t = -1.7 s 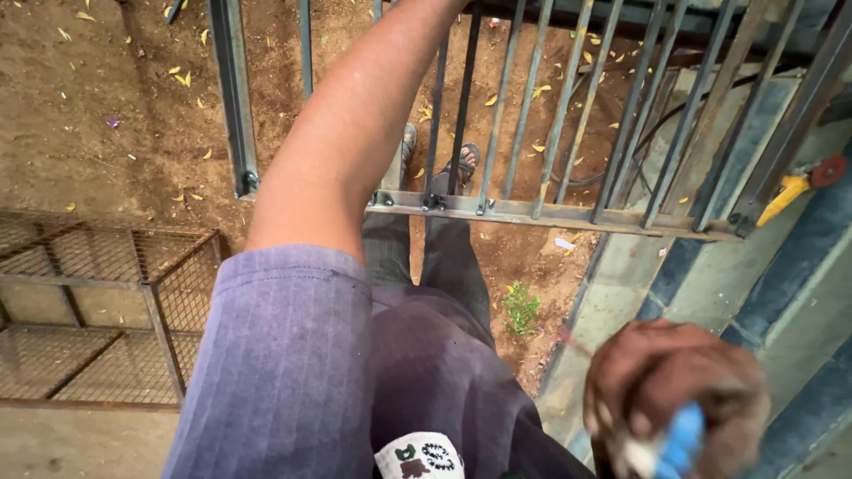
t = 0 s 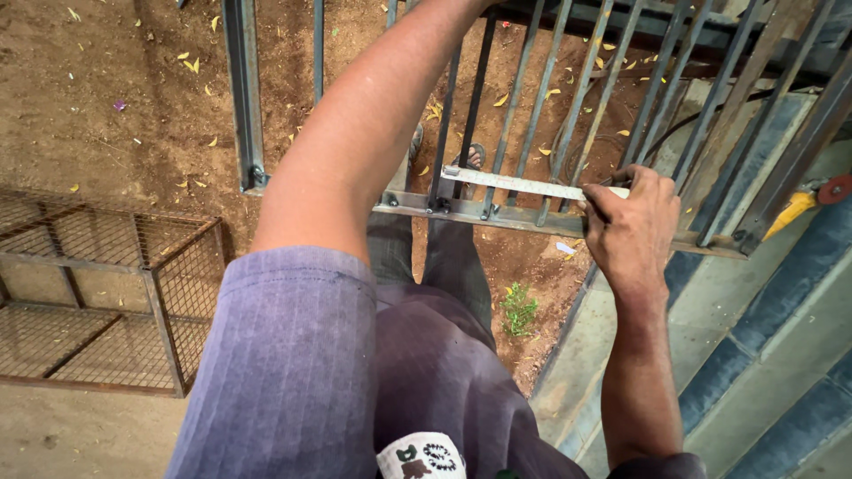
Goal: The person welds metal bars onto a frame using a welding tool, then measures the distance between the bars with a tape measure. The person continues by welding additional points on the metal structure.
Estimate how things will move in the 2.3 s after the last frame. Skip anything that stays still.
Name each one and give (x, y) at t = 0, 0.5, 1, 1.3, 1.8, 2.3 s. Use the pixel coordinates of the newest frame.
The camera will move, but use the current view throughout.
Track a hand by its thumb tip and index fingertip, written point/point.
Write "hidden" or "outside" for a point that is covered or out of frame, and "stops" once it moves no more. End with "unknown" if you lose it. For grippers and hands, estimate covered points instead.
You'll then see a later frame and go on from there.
blue tape measure: (626, 197) (480, 180) (395, 195) (386, 186) stops
right hand: (588, 208)/(588, 189) (460, 190)/(475, 158) (401, 180)/(395, 152) (460, 192)/(474, 158) outside outside

